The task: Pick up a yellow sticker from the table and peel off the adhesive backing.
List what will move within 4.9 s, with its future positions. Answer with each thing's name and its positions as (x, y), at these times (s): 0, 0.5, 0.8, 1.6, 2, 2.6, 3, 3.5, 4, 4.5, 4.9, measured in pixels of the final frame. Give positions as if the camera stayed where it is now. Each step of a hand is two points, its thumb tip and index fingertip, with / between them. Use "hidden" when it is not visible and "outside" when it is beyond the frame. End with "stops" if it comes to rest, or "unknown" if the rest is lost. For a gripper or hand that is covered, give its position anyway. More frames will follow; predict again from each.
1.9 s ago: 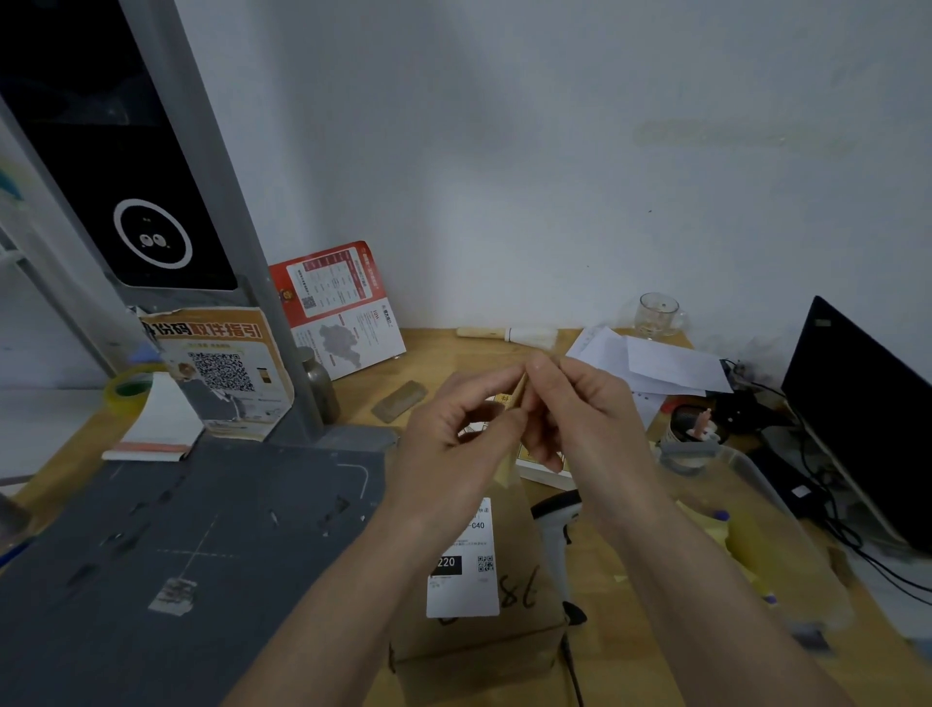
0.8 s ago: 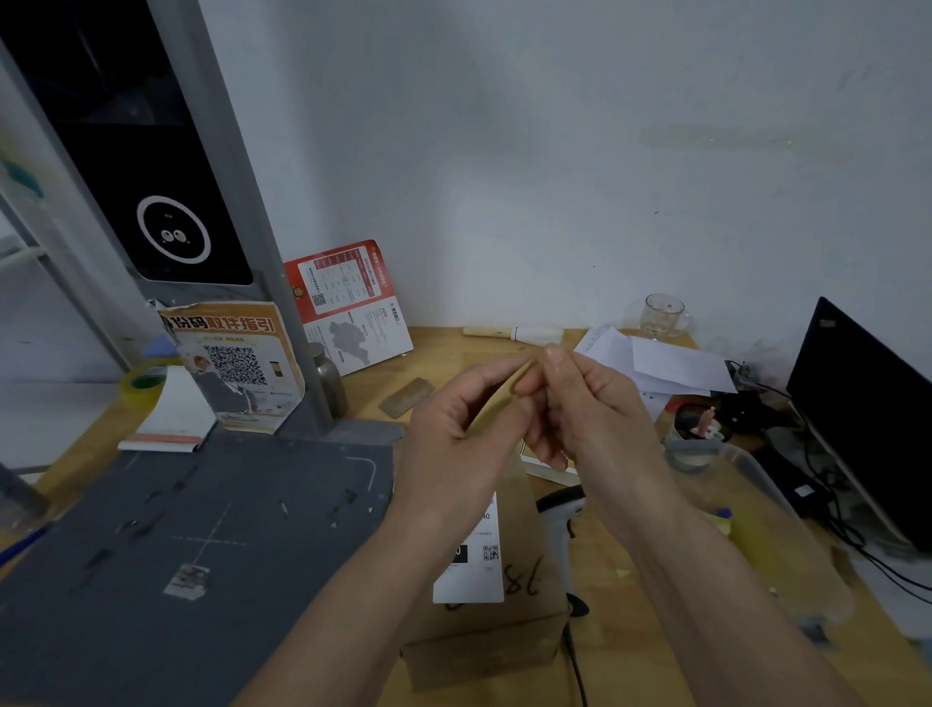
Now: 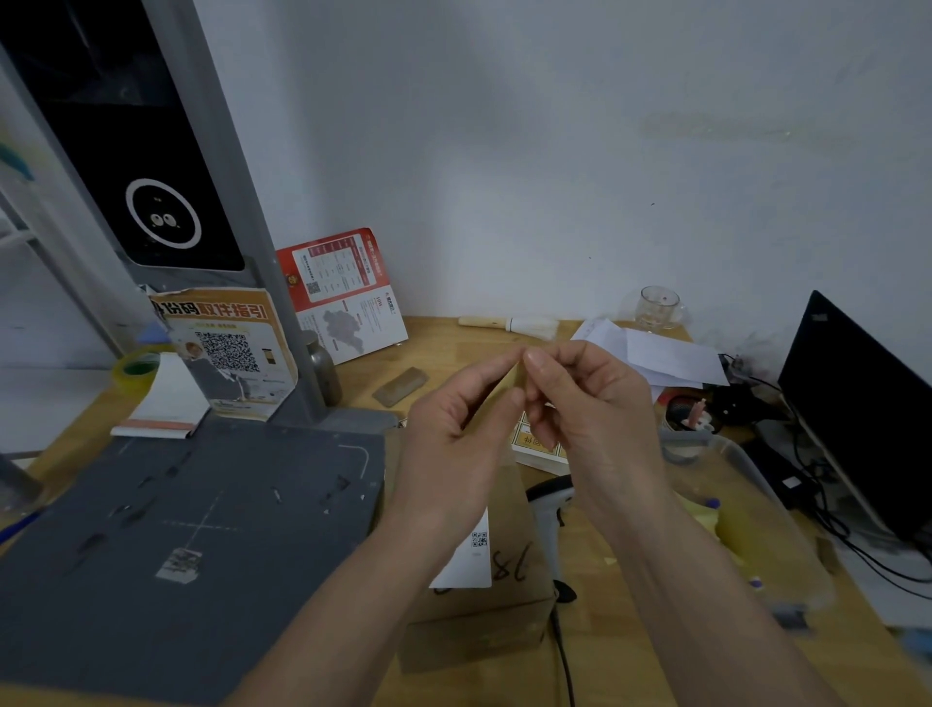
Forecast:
yellow and white sticker: (507, 383) (504, 377) (497, 372) (509, 343) (507, 340) (513, 337) (508, 346) (494, 389) (500, 369) (495, 351) (490, 350)
pale yellow backing paper: hidden hidden hidden hidden hidden hidden hidden (490, 396) (500, 373) hidden hidden
left hand: (528, 387)/(543, 340) (523, 383)/(530, 345) (504, 373)/(509, 361) (500, 370)/(502, 346) (500, 371)/(500, 343) (502, 368)/(502, 346) (495, 366)/(503, 345) (488, 361)/(496, 352) (492, 366)/(497, 336) (484, 367)/(491, 355) (484, 366)/(490, 358)
right hand: (526, 356)/(523, 369) (518, 364)/(514, 366) (510, 371)/(505, 366) (501, 354)/(489, 358) (504, 355)/(490, 358) (503, 353)/(491, 355) (499, 363)/(503, 349) (492, 371)/(490, 369) (497, 365)/(493, 354) (489, 371)/(485, 358) (487, 373)/(475, 363)

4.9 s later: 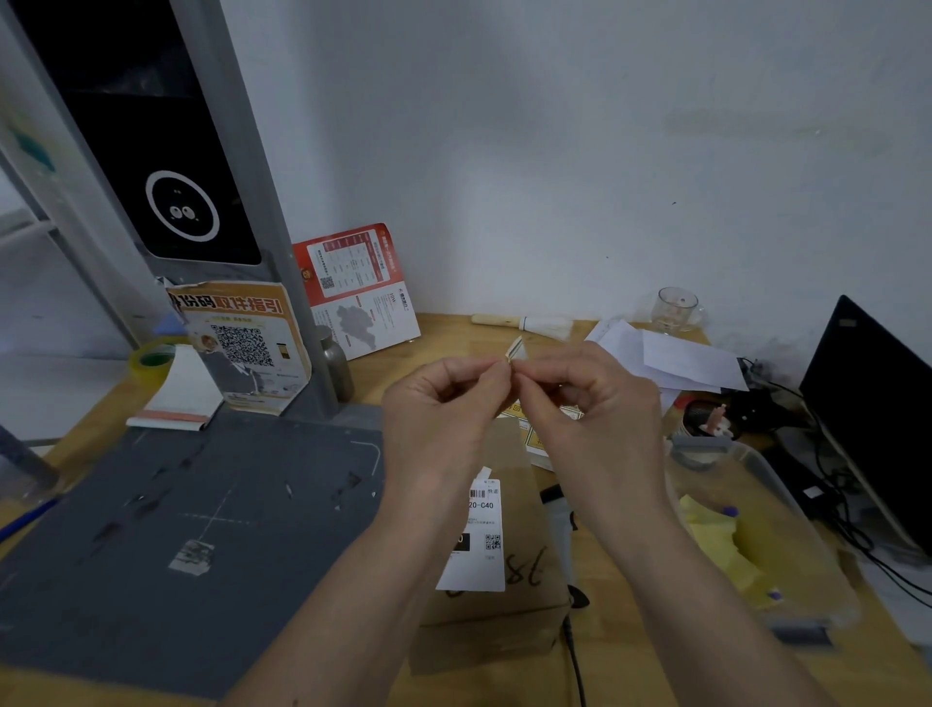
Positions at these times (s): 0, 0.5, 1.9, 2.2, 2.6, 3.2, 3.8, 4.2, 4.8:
yellow and white sticker: (515, 353) (509, 359) (511, 373) (523, 384) (531, 362) (535, 358) (530, 353) (527, 359) (518, 380)
pale yellow backing paper: hidden hidden hidden hidden hidden (522, 380) (521, 365) (516, 378) (503, 372)
left hand: (509, 369)/(515, 361) (505, 371)/(514, 368) (525, 385)/(528, 389) (524, 396)/(526, 392) (530, 376)/(532, 374) (520, 385)/(532, 388) (521, 378)/(529, 381) (512, 379)/(525, 402) (499, 373)/(518, 379)
right hand: (512, 376)/(500, 366) (512, 380)/(500, 373) (526, 376)/(514, 380) (523, 388)/(525, 395) (526, 387)/(519, 394) (524, 382)/(526, 395) (521, 378)/(512, 390) (525, 380)/(513, 388) (515, 390)/(513, 382)

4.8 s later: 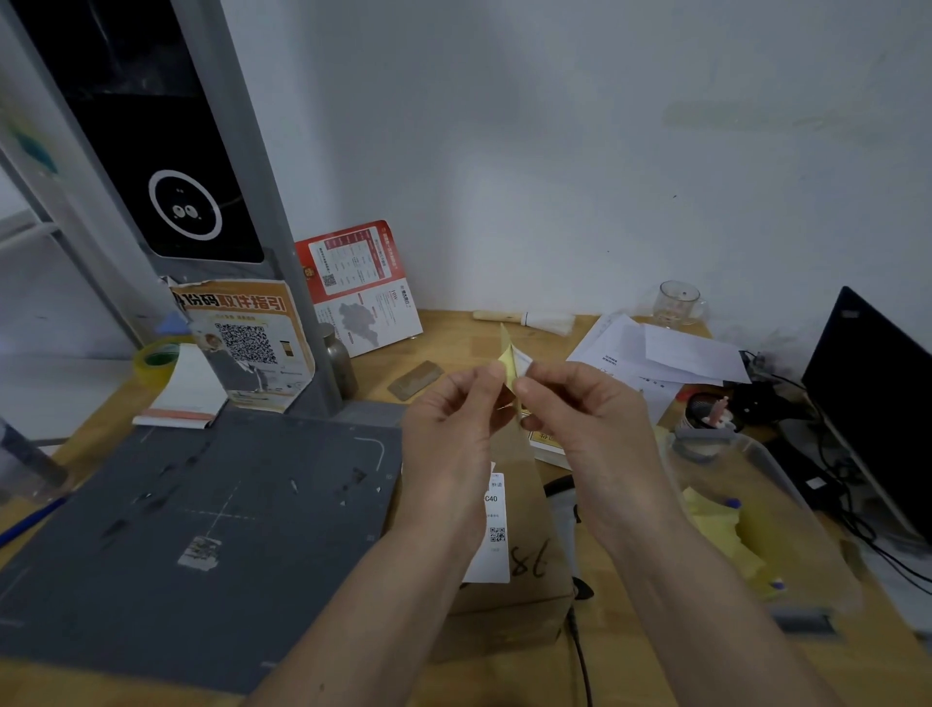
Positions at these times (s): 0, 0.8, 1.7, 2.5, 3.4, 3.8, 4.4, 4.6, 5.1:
yellow and white sticker: (521, 372) (530, 362) (525, 351) (534, 370) (568, 377) (617, 397) (723, 417) (774, 416) (830, 468)
pale yellow backing paper: (507, 364) (503, 364) (508, 348) (503, 369) (494, 376) (531, 393) (606, 435) (666, 470) (737, 550)
left hand: (502, 365)/(522, 371) (496, 376)/(515, 386) (517, 373)/(522, 377) (491, 387)/(488, 384) (466, 369)/(472, 371) (499, 384)/(501, 374) (577, 421)/(583, 415) (646, 438)/(644, 437) (726, 505)/(724, 509)
right hand: (518, 381)/(516, 373) (529, 375)/(516, 388) (526, 377)/(514, 390) (534, 387)/(526, 389) (594, 395)/(599, 390) (647, 408)/(649, 395) (746, 437)/(755, 414) (798, 438)/(808, 428) (850, 490)/(855, 487)

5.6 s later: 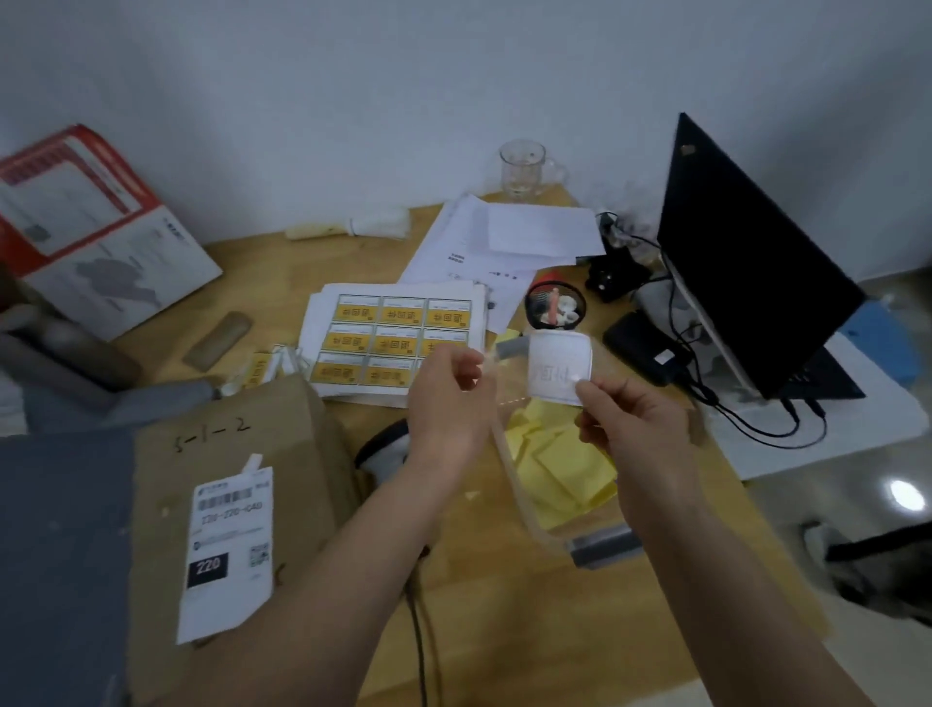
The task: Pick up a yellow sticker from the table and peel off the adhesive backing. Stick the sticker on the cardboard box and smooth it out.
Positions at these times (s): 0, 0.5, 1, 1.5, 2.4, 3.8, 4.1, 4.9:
yellow and white sticker: (559, 366) (226, 451) (123, 475) (71, 416) (184, 489) (255, 422) (252, 423) (261, 417)
left hand: (491, 368)/(484, 358) (230, 458)/(239, 484) (61, 511)/(78, 521) (29, 483)/(115, 460) (132, 477)/(127, 474) (207, 468)/(219, 422) (214, 473)/(220, 427) (222, 481)/(226, 441)
right hand: (579, 385)/(575, 388) (267, 476)/(290, 500) (104, 551)/(73, 554) (6, 509)/(22, 506) (188, 489)/(191, 501) (264, 401)/(272, 413) (263, 405)/(268, 416) (243, 476)/(275, 445)

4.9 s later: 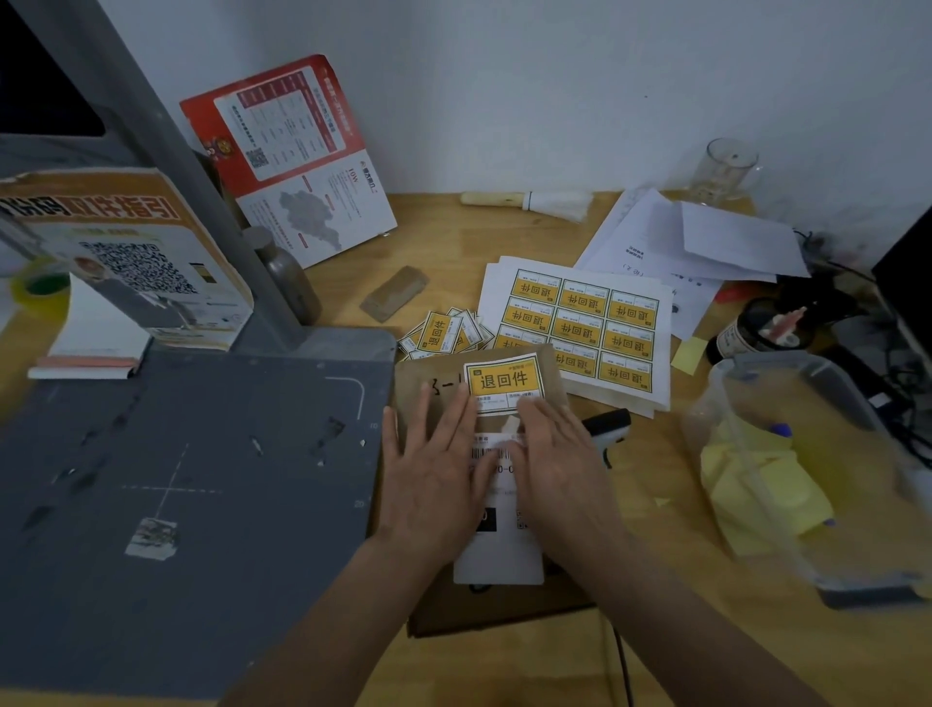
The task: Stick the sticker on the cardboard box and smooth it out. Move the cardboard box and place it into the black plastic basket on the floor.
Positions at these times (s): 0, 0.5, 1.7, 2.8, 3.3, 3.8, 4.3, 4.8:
yellow and white sticker: (504, 383) (504, 383) (504, 383) (616, 336) outside hidden hidden hidden
cardboard box: (498, 490) (498, 490) (498, 490) (569, 499) outside hidden hidden hidden
left hand: (498, 444)/(472, 401) (496, 442)/(482, 408) (502, 403)/(452, 351) (439, 486)/(496, 484) outside unknown
right hand: (514, 442)/(523, 415) (490, 416)/(500, 364) (514, 476)/(536, 416) (682, 485)/(635, 464) outside unknown

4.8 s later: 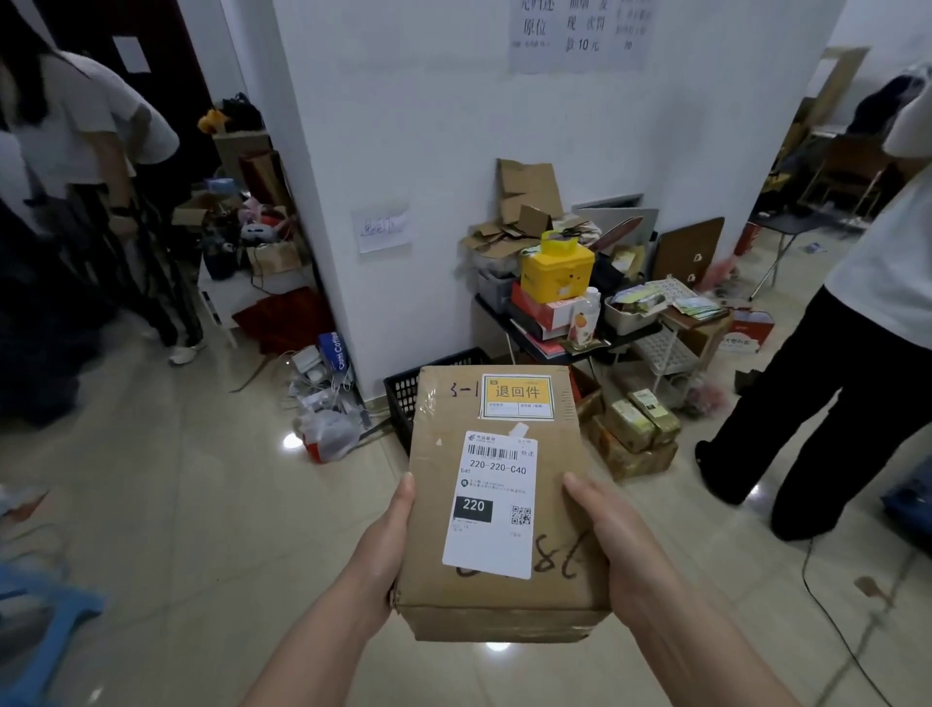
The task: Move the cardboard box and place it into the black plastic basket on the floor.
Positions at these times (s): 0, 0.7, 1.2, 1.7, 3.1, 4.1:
yellow and white sticker: (517, 396) (501, 284) (486, 234) (465, 218) (435, 374) hidden
cardboard box: (499, 500) (494, 337) (484, 272) (467, 242) (436, 381) (464, 370)
left hand: (413, 471)/(456, 500) (444, 322)/(466, 341) (443, 262)/(461, 278) (436, 240)/(444, 246) (422, 380)/(414, 383) (454, 364)/(453, 368)
right hand: (564, 475)/(547, 476) (530, 319)/(524, 327) (513, 258)/(506, 265) (495, 230)/(487, 238) (456, 371)/(458, 375) (475, 368)/(476, 374)

